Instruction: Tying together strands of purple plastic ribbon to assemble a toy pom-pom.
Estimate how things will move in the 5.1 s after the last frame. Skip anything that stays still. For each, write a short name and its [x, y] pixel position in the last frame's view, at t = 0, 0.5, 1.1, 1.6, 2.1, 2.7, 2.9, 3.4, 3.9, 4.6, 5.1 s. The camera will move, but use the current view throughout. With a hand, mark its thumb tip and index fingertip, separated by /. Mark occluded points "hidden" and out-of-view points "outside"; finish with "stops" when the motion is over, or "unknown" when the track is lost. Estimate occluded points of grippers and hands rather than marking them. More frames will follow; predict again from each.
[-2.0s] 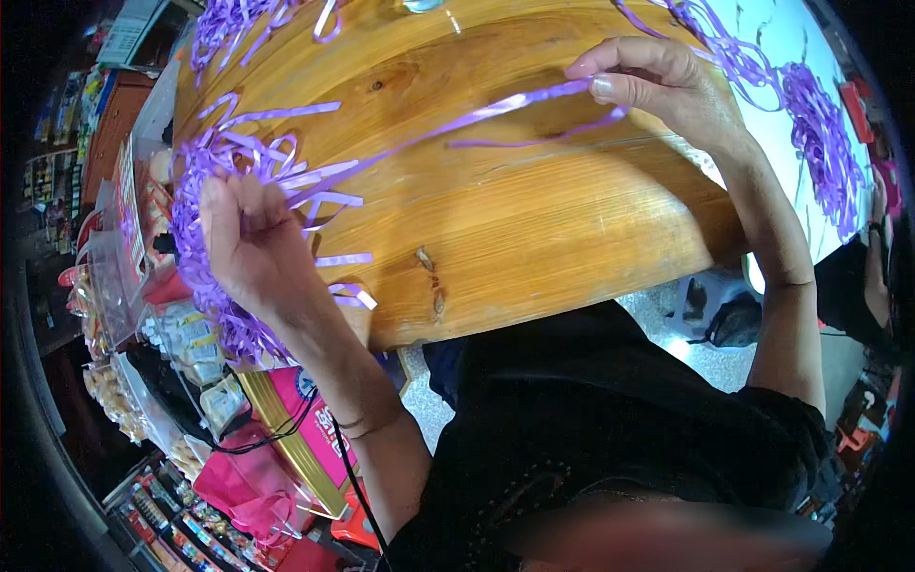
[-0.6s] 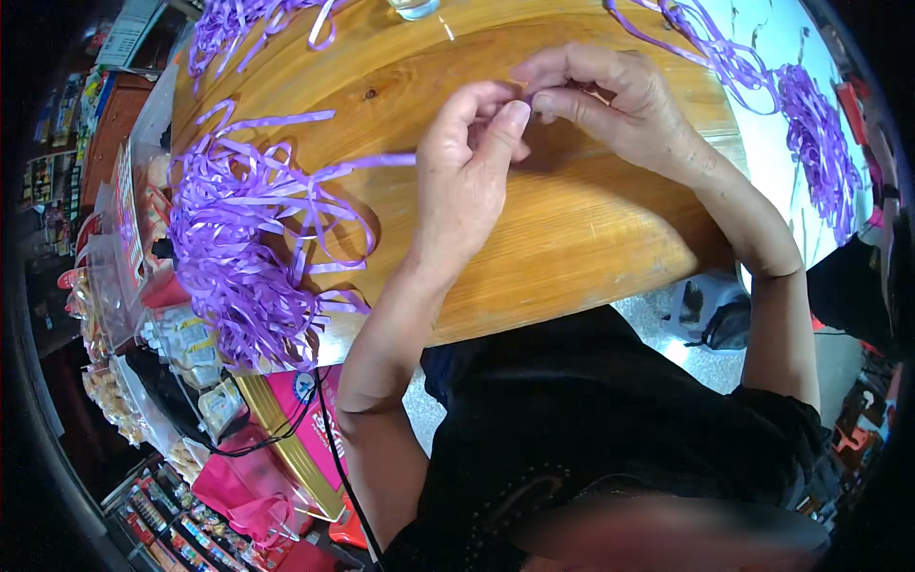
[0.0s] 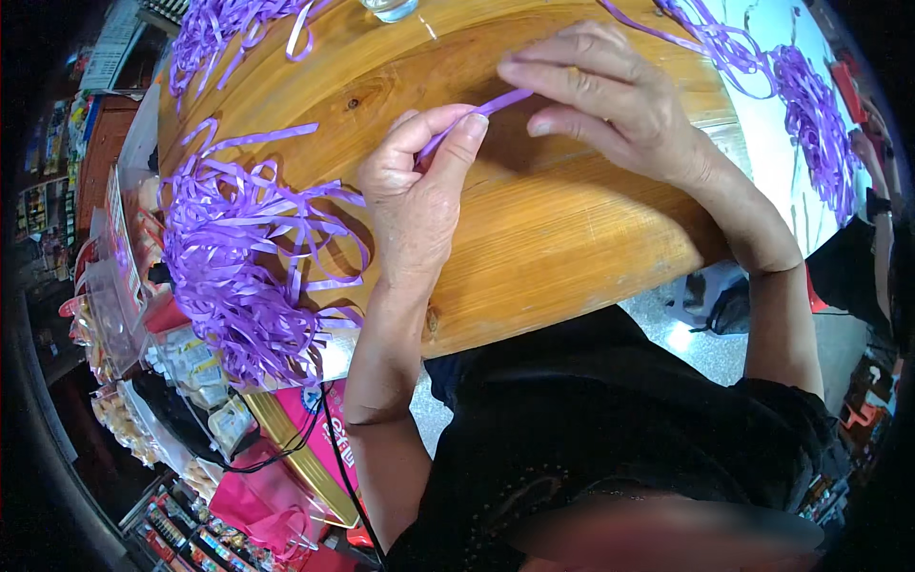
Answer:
purple ribbon strand: [486, 109] [493, 111] [452, 130] [462, 139] [467, 148] [474, 157] [486, 150] [463, 138] [510, 122] [509, 124] [531, 127]
left hand: [476, 122]/[473, 113] [472, 120]/[466, 111] [486, 114]/[482, 104] [505, 119]/[493, 106] [504, 134]/[501, 119] [519, 145]/[517, 133] [533, 145]/[529, 134] [500, 126]/[496, 125] [505, 134]/[504, 115] [499, 136]/[499, 119] [519, 144]/[514, 124]
right hand: [542, 113]/[513, 72] [544, 80]/[525, 68] [524, 109]/[492, 81] [517, 109]/[491, 89] [533, 124]/[511, 101] [548, 147]/[531, 138] [557, 124]/[540, 98] [530, 137]/[529, 112] [533, 112]/[534, 124] [553, 135]/[551, 116] [562, 111]/[572, 114]

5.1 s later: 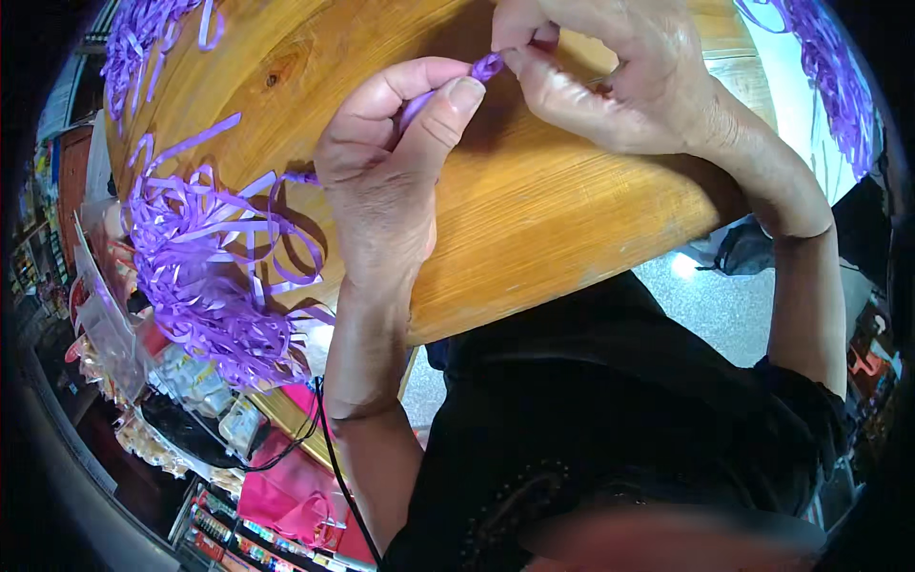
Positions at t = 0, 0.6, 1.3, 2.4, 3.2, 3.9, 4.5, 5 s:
purple ribbon strand: [480, 70] [405, 110] [446, 70] [411, 64] [436, 62] [399, 116] [434, 82] [465, 108]
left hand: [469, 95]/[459, 69] [452, 97]/[441, 68] [424, 84]/[407, 65] [379, 86]/[367, 78] [433, 66]/[422, 57] [461, 79]/[439, 68] [447, 89]/[439, 73] [476, 108]/[470, 92]
right hand: [523, 43]/[538, 45] [519, 40]/outside [529, 61]/[504, 28] [537, 5]/outside [490, 101]/[425, 101] [496, 75]/[464, 44] [514, 88]/[466, 42] [513, 90]/[492, 69]

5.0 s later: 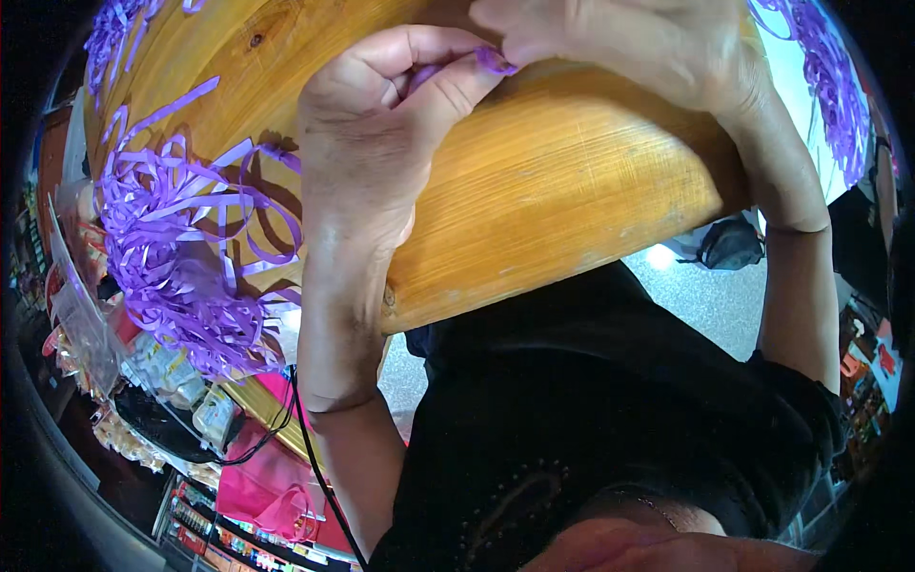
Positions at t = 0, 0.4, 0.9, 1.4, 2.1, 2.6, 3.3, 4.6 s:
purple ribbon strand: [489, 61] [410, 61] [483, 17] [471, 9] [463, 46] [493, 14] [415, 67] [376, 212]
left hand: [495, 67]/[487, 52] [459, 46]/[444, 26] [466, 38]/[466, 8] [466, 43]/[464, 12] [507, 57]/[497, 19] [472, 46]/[465, 19] [469, 49]/[457, 22] [373, 253]/[353, 215]
right hand: [556, 43]/[544, 12] [536, 61]/[537, 20] [525, 6]/[507, 18] [558, 24]/outside [583, 46]/[579, 39] [602, 32]/[590, 21] [562, 43]/outside [617, 112]/[585, 0]

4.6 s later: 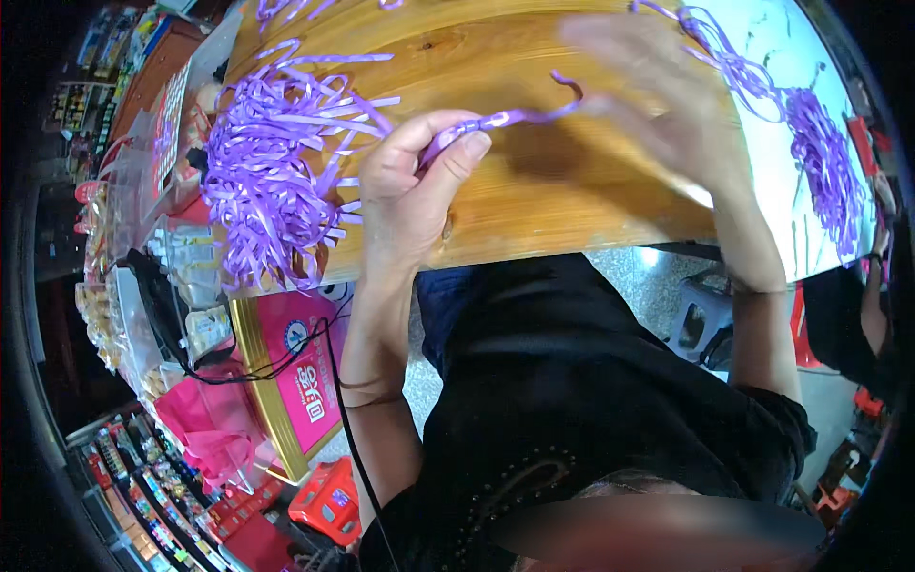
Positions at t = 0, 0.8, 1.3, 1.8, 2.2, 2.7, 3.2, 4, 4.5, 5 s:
purple ribbon strand: [486, 123] [498, 203] [605, 133] [510, 138] [440, 168] [420, 136] [483, 153] [481, 149] [473, 145] [478, 141]
left hand: [476, 141]/[472, 124] [469, 179]/[475, 161] [325, 193]/[319, 174] [239, 275]/[235, 265] [225, 309]/[225, 302] [203, 247]/[215, 237] [369, 120]/[399, 123] [434, 106]/[455, 119] [442, 107]/[455, 112] [461, 119]/[452, 108]
right hand: [598, 91]/[575, 38] [542, 218]/[528, 181] [784, 165]/[784, 153] [859, 138]/[855, 111] [849, 100]/[841, 76] [800, 50]/[778, 14] [526, 77]/[507, 43] [480, 109]/[465, 90] [480, 121]/[465, 107] [483, 118]/[470, 106]

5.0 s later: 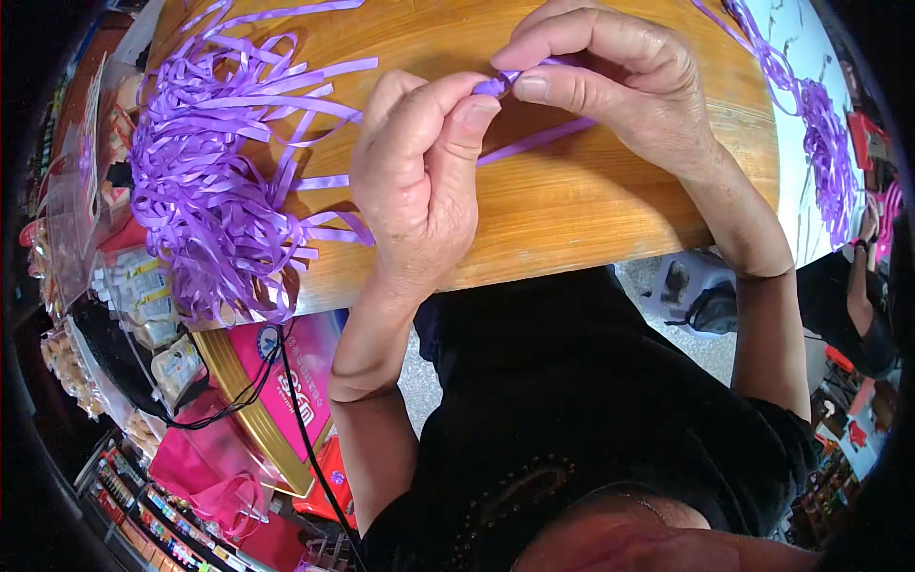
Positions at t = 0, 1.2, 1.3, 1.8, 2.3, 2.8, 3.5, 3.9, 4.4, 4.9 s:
purple ribbon strand: [532, 142] [531, 145] [531, 146] [528, 146] [521, 144] [521, 145] [516, 106] [515, 109] [520, 137] [511, 114]
left hand: [497, 101]/[481, 81] [467, 107]/[501, 124] [466, 107]/[502, 122] [466, 106]/[503, 125] [461, 92]/[503, 134] [481, 105]/[507, 123] [493, 121]/[508, 123] [496, 126]/[503, 133] [529, 150]/[507, 136] [494, 127]/[501, 114]
right hand: [544, 108]/[534, 91] [547, 119]/[536, 98] [546, 119]/[536, 98] [520, 87]/[504, 65] [563, 144]/[562, 134] [531, 109]/[519, 81] [546, 113]/[509, 60] [549, 119]/[514, 79] [539, 143]/[523, 129] [538, 134]/[532, 104]

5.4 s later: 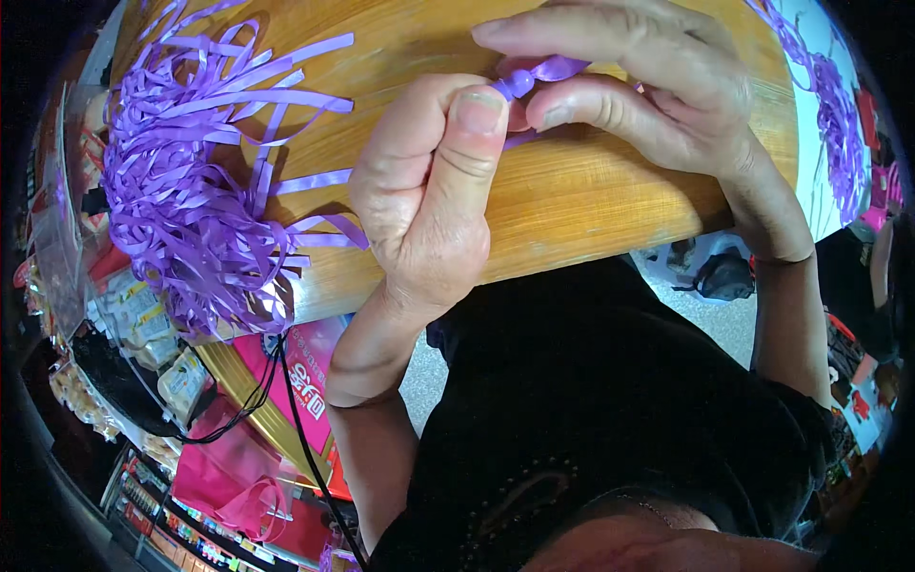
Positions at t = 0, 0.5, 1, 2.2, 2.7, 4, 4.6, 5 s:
purple ribbon strand: [532, 77] [527, 92] [527, 103] [563, 141] [539, 149] [596, 205] [620, 174] [635, 155]
left hand: [481, 101]/[508, 100] [512, 113]/[496, 98] [531, 120]/[504, 100] [418, 64]/[478, 86] [383, 55]/[459, 91] [586, 216]/[555, 202] [610, 205]/[596, 219] [626, 203]/[617, 217]
right hand: [558, 130]/[496, 32] [567, 123]/[518, 28] [575, 120]/[540, 56] [568, 53]/[520, 32] [544, 52]/outside [614, 264]/[619, 216] [682, 226]/[697, 199] [672, 203]/[691, 180]

